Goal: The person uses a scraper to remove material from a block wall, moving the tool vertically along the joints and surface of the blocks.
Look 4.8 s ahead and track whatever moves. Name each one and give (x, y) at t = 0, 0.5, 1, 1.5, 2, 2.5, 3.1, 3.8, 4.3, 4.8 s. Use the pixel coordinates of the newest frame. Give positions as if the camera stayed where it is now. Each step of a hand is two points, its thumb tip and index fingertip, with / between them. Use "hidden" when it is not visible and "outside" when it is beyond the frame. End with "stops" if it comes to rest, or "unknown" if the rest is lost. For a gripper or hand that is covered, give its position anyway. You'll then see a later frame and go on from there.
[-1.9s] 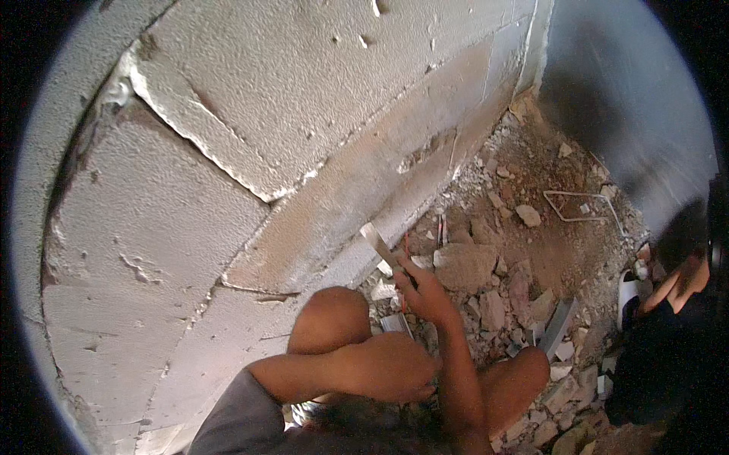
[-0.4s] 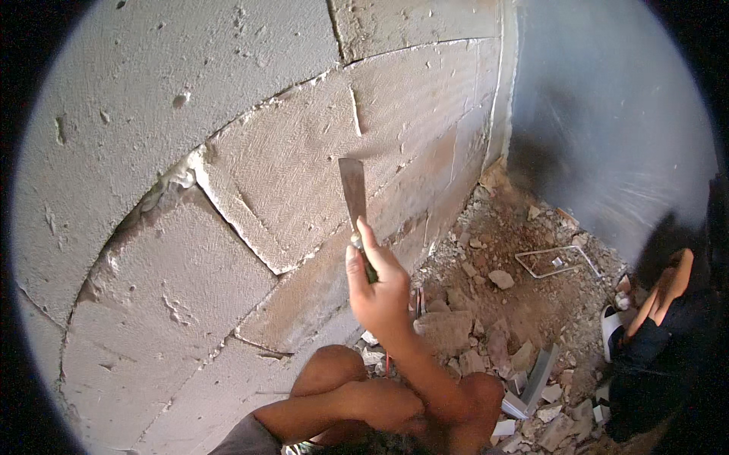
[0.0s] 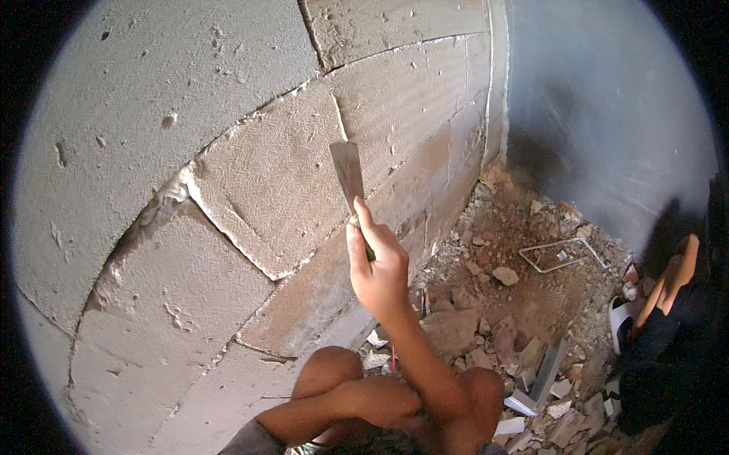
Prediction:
metal scraper with green handle: (354, 202) (342, 166) (371, 154) (373, 184) (375, 201) (372, 168) (333, 184) (379, 191) (378, 157) (350, 135)
left hand: (420, 424)/(399, 415) (401, 424)/(383, 407) (399, 416)/(381, 408) (414, 416)/(398, 406) (416, 408)/(395, 400) (413, 407)/(390, 400) (406, 413)/(385, 402) (410, 420)/(385, 409) (409, 421)/(388, 409) (400, 422)/(383, 410)
right hand: (354, 233)/(361, 202) (334, 215)/(352, 173) (371, 198)/(375, 162) (374, 217)/(382, 182) (377, 223)/(381, 197) (373, 204)/(380, 169) (340, 228)/(342, 180) (372, 200)/(375, 181) (379, 191)/(391, 160) (357, 169)/(368, 134)

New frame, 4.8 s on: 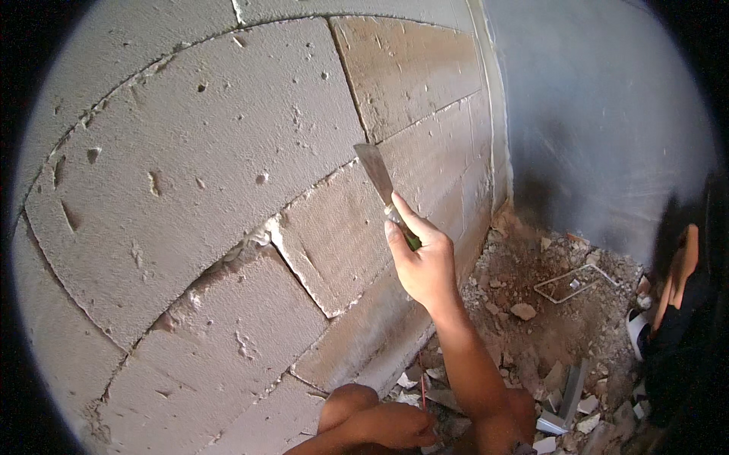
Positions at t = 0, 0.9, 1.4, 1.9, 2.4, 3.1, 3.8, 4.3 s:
metal scraper with green handle: (387, 199) (404, 69) (399, 84) (408, 172) (407, 152) (445, 139) (437, 130) (415, 85)
left hand: (437, 439)/(419, 433) (449, 424)/(446, 416) (452, 425)/(440, 418) (453, 439)/(441, 432) (464, 442)/(456, 434) (456, 438)/(442, 431) (448, 428)/(426, 424) (447, 430)/(432, 424)
right hand: (394, 226)/(400, 198) (407, 89)/(412, 76) (407, 105)/(410, 90) (414, 196)/(415, 174) (413, 181)/(415, 156) (445, 161)/(452, 145) (438, 151)/(442, 133) (417, 105)/(421, 91)

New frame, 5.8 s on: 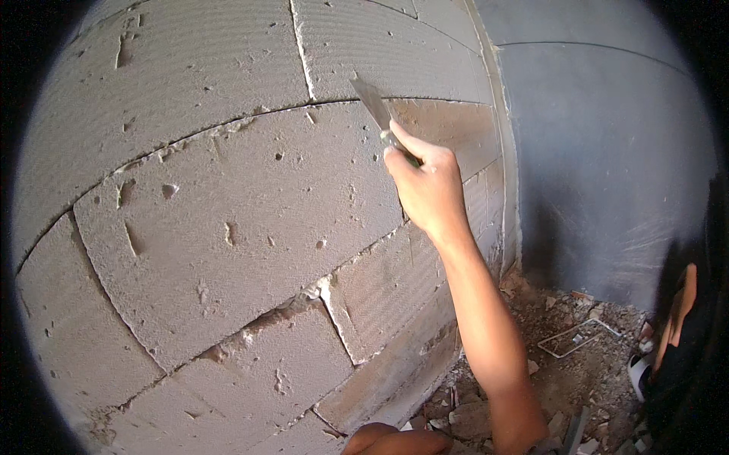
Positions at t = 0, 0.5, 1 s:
metal scraper with green handle: (384, 125) (385, 183) (361, 194)
right hand: (395, 153)/(397, 126) (399, 219)/(398, 184) (380, 231)/(377, 191)

